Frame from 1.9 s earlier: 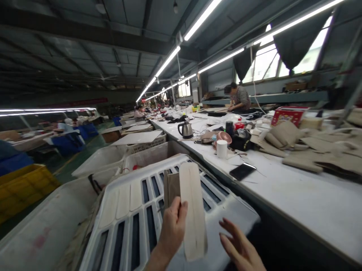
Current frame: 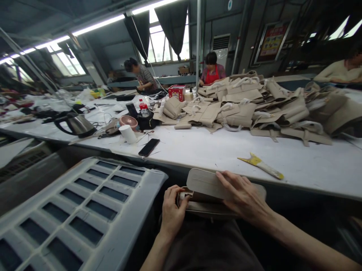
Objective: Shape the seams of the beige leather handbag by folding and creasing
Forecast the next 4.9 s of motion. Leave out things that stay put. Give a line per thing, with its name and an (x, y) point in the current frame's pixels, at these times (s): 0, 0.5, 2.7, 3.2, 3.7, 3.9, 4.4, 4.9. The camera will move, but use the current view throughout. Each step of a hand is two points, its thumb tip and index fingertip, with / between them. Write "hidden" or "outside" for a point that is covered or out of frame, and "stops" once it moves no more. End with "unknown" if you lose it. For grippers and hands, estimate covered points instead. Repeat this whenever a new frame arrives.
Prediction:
beige leather handbag: (208, 211) (214, 203) (217, 205) stops
beige oblong base panel with lining: (222, 187) (211, 202) (212, 199) (214, 199) (215, 199) (214, 199) (214, 197) (215, 200)
left hand: (185, 196)/(184, 192) (176, 193)/(192, 192) (178, 193)/(186, 191) (179, 192)/(190, 196) (180, 193)/(187, 193) (181, 192)/(187, 189) (182, 192)/(187, 188) (178, 195)/(185, 192)
right hand: (227, 195)/(218, 174) (221, 219)/(204, 194) (190, 202)/(184, 198) (189, 201)/(182, 199) (189, 201)/(184, 201) (189, 201)/(184, 202) (191, 200)/(181, 196) (189, 201)/(183, 197)

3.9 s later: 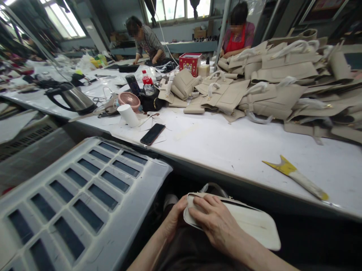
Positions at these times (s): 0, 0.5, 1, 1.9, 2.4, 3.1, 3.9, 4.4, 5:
beige oblong base panel with lining: (231, 221) (232, 219) (232, 220) (225, 220) (231, 221) (223, 216) (232, 221) (233, 221) (231, 224)
left hand: (188, 200)/(196, 195) (190, 201)/(195, 193) (184, 202)/(192, 196) (193, 201)/(199, 197) (271, 243)/(283, 240) (273, 234)/(281, 238) (271, 214)/(280, 225) (269, 214)/(278, 225) (266, 213)/(275, 223)
right hand: (197, 218)/(192, 217) (201, 216)/(188, 209) (198, 217)/(190, 211) (274, 196)/(267, 198) unknown

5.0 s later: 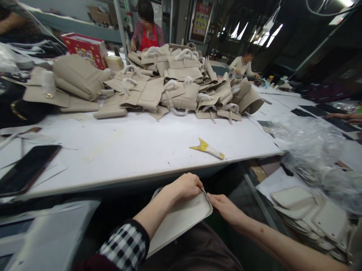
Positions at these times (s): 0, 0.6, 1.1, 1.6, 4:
beige leather handbag: (176, 223) (169, 225) (168, 220) (170, 221) (172, 222)
beige oblong base panel with lining: (177, 223) (169, 226) (169, 223) stops
left hand: (198, 191)/(205, 194) (192, 190)/(198, 183) (108, 234)/(121, 215) (127, 237)/(126, 216) (185, 213)/(194, 194)
right hand: (206, 194)/(208, 210) (198, 194)/(203, 210) (202, 195)/(198, 188) (200, 192)/(192, 184) unknown

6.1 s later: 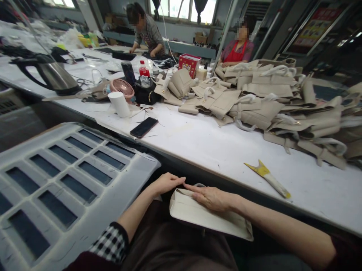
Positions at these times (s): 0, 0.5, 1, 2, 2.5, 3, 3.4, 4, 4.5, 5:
beige leather handbag: (210, 212) (211, 209) (210, 210) (213, 214) (211, 210) (203, 208) (217, 216) (212, 213) stops
beige oblong base panel with lining: (210, 215) (211, 213) (210, 215) (212, 216) (210, 212) (202, 209) (216, 217) (211, 216) stops
left hand: (186, 182)/(182, 190) (189, 194)/(187, 195) (194, 195)/(188, 197) (239, 229)/(233, 234) (236, 225)/(232, 231) (234, 226)/(231, 232) (236, 227)/(233, 233) (228, 228)/(225, 234) (207, 221)/(204, 225) (189, 216)/(190, 211)
right hand: (193, 195)/(185, 185) (230, 202)/(218, 197) (202, 196)/(195, 189) unknown

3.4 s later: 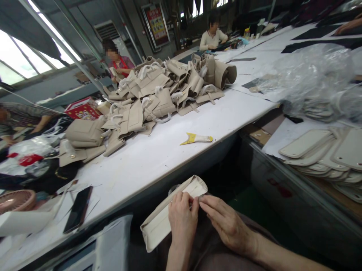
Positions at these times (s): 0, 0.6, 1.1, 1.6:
left hand: (193, 198)/(193, 205) (187, 208)/(189, 213) (172, 222)/(173, 227) (158, 238)/(155, 232)
right hand: (213, 217)/(201, 207) (202, 220)/(193, 205) (188, 235)/(178, 219) (178, 247)/(164, 237)

